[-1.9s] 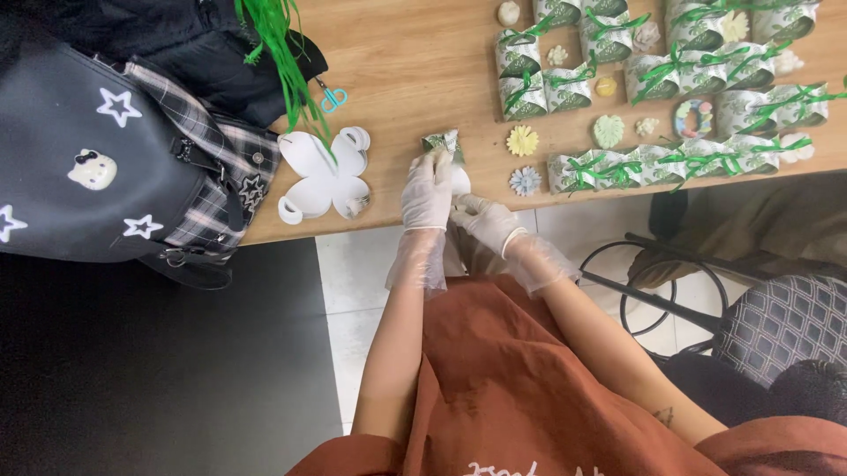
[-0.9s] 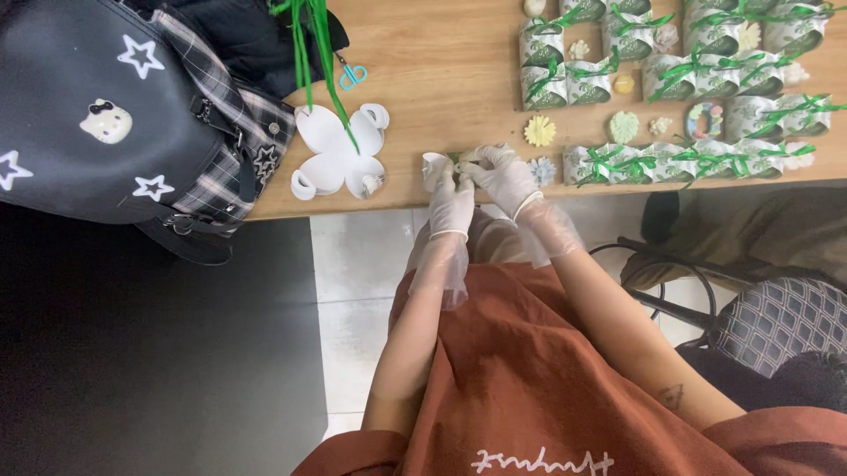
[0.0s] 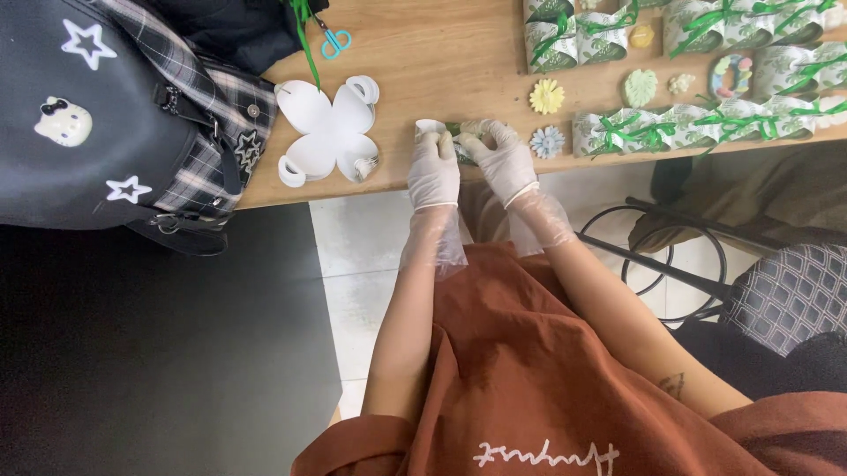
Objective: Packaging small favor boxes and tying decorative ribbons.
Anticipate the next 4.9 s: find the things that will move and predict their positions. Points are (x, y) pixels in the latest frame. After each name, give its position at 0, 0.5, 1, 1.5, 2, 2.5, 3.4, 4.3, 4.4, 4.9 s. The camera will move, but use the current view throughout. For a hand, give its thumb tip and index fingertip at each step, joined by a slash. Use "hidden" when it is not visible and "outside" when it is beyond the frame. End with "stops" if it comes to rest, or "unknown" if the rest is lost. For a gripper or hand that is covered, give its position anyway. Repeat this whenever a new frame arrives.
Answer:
left hand: (448, 135)/(442, 139) (458, 133)/(450, 131) (455, 130)/(449, 126) (457, 126)/(448, 126) (464, 136)/(453, 143) (457, 132)/(448, 130) (457, 156)/(444, 134) (469, 166)/(462, 139) (472, 167)/(466, 144) (487, 188)/(467, 143)
right hand: (463, 142)/(467, 132) (464, 130)/(468, 115) (469, 141)/(483, 138) (462, 148)/(481, 145) (470, 154)/(482, 146) (465, 156)/(472, 120) (469, 156)/(473, 139) (511, 143)/(508, 131) (508, 149)/(506, 136) (481, 142)/(496, 134)

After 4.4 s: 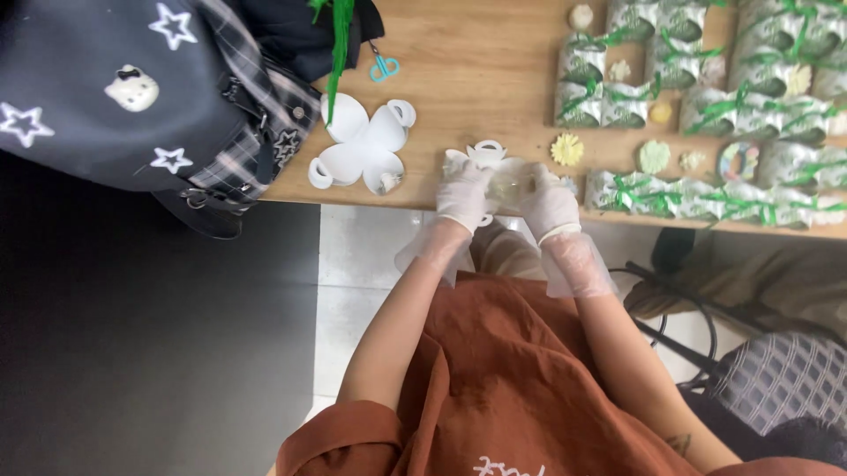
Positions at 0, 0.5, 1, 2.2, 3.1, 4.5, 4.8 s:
leaf-print paper favor box with white inside: (484, 175) (470, 157) (472, 104) (344, 143) (361, 134) stops
clear plastic bag with printed label: (513, 185) (511, 189) (521, 200) (521, 200) (515, 187) (508, 197) (526, 198)
left hand: (491, 196)/(488, 174) (506, 216)/(493, 172) (489, 172)/(482, 138) (338, 178)/(315, 156) (362, 201)/(346, 182) (501, 168)/(507, 168) (510, 182)/(511, 185)
right hand: (528, 185)/(529, 173) (508, 173)/(523, 169) (508, 144)/(510, 142) (366, 182)/(371, 176) (493, 198)/(509, 151) (550, 215)/(562, 173) (603, 181)/(594, 178)

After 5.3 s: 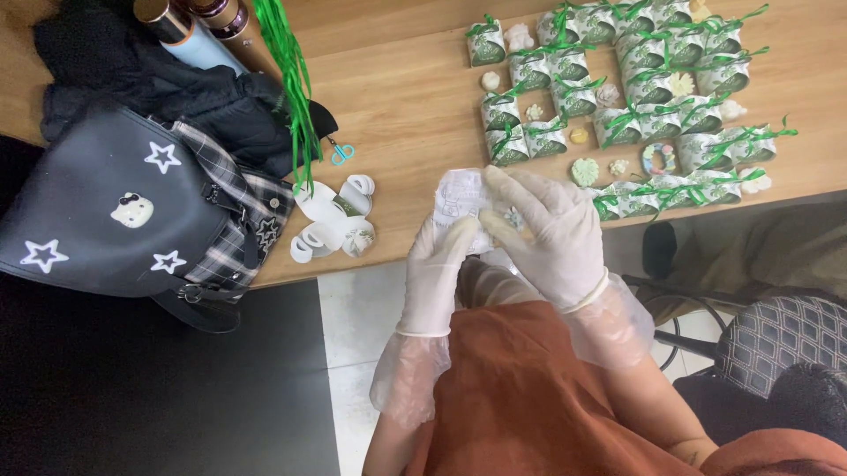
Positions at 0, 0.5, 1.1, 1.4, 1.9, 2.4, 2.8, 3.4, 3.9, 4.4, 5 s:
clear plastic bag with printed label: (463, 209) (463, 258) (440, 258) (421, 237) (400, 230) (412, 210) (437, 215) (434, 210) (432, 198) (431, 201) (436, 226)
cream flower-shaped candle: hidden hidden (446, 250) (402, 221) (376, 221) (444, 264) (456, 255) (635, 103) (624, 44) (617, 58) (601, 72)
left hand: (471, 229)/(466, 205) (457, 278)/(460, 255) (380, 261)/(426, 239) (366, 217)/(386, 178) (367, 236)/(349, 161) (392, 216)/(369, 163) (405, 203)/(399, 183) (399, 193)/(409, 182) (398, 177)/(406, 170) (395, 182)/(405, 174) (399, 206)/(413, 194)
right hand: (485, 216)/(490, 174) (481, 259)/(481, 242) (463, 317)/(433, 294) (475, 286)/(476, 254) (478, 265)/(465, 250) (461, 265)/(453, 235) (459, 264)/(453, 230) (625, 119)/(635, 90) (605, 56)/(624, 35) (609, 61)/(624, 56) (657, 118)/(669, 97)

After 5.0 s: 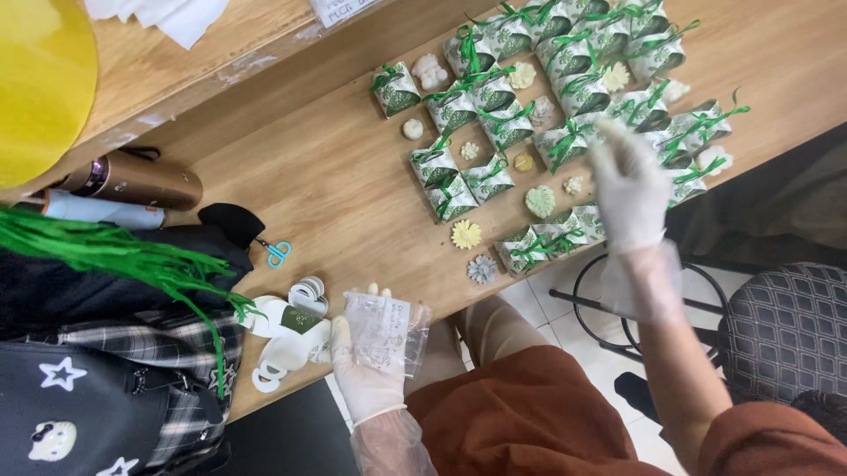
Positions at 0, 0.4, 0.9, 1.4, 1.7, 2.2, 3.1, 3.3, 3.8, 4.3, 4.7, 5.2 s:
clear plastic bag with printed label: (384, 333) (466, 378) (438, 436) (446, 444) (430, 443) (445, 373) (379, 436) (388, 443) (399, 475) (432, 433) (456, 333) (620, 214)
left hand: (337, 321)/(351, 294) (426, 341)/(452, 317) (391, 396)/(427, 347) (408, 411)/(430, 365) (384, 440)/(418, 386) (403, 436)/(361, 409) (357, 435)/(360, 406) (364, 446)/(363, 411) (375, 449)/(378, 428) (386, 416)/(400, 396) (399, 341)/(411, 312) (375, 99)/outside
right hand: (590, 147)/(596, 120) (486, 336)/(463, 314) (482, 374)/(468, 359) (451, 386)/(458, 383) (446, 373)/(464, 386) (463, 323)/(457, 331) (424, 400)/(407, 341) (414, 388)/(398, 355) (386, 416)/(378, 400) (426, 366)/(425, 361) (466, 347)/(438, 302) (643, 227)/(626, 195)

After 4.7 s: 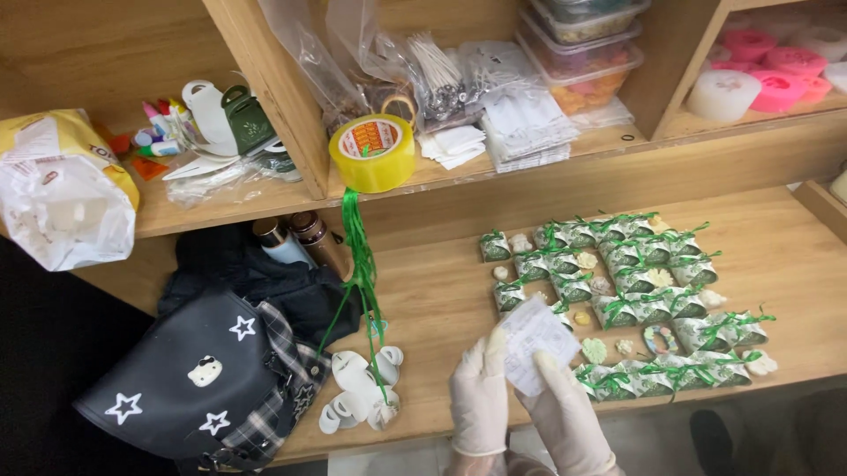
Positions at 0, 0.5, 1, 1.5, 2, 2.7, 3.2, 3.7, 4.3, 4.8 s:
clear plastic bag with printed label: (536, 344) (636, 269) (536, 138) (524, 146) (503, 155) (501, 161) (530, 167) stops
left hand: (498, 342)/(505, 337) (542, 184)/(498, 142) (526, 179)/(516, 149) (527, 207)/(516, 175) (521, 207)/(513, 171) (514, 202)/(509, 169) (533, 192)/(525, 154) (514, 367)/(506, 347) (486, 429)/(485, 417) (479, 430)/(477, 414)
right hand: (540, 357)/(523, 337) (648, 283)/(640, 272) (561, 154)/(538, 123) (548, 181)/(521, 158) (491, 182)/(500, 146) (499, 168)/(497, 151) (647, 215)/(613, 217) (678, 402)/(660, 402) (522, 299)/(521, 293) (513, 299)/(514, 298)

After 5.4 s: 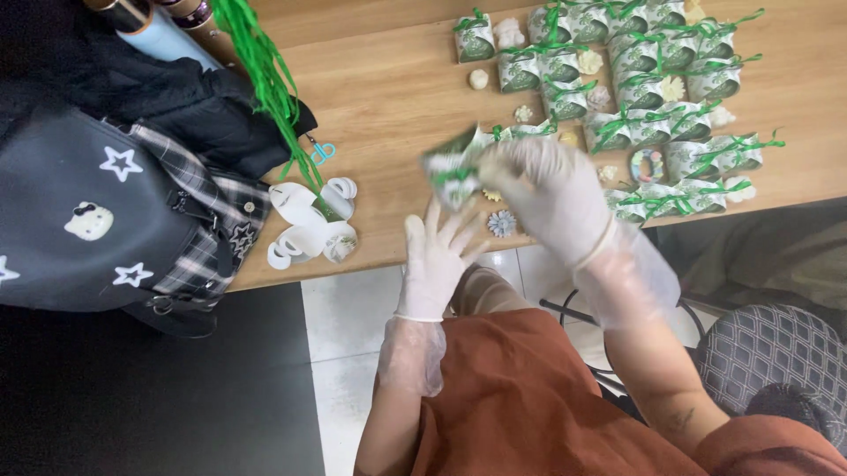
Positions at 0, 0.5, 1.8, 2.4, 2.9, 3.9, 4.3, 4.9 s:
leaf-print paper favor box: (457, 169) (434, 276) (436, 279) (435, 276) (433, 276) (426, 278) (413, 280) (338, 263)
green ribbon: (457, 176) (451, 277) (455, 274) (459, 284) (467, 274) (476, 261) (466, 245) (456, 205)
left hand: (412, 225)/(437, 195) (398, 262)/(443, 228) (405, 258)/(434, 239) (404, 256)/(436, 241) (402, 255)/(435, 242) (392, 257)/(429, 247) (385, 251)/(433, 254) (342, 239)/(318, 180)
right hand: (487, 172)/(487, 163) (476, 272)/(478, 243) (495, 271)/(498, 279) (510, 256)/(515, 273) (528, 243)/(526, 257) (553, 220)/(552, 226) (534, 225)/(538, 223) (561, 173)/(555, 178)

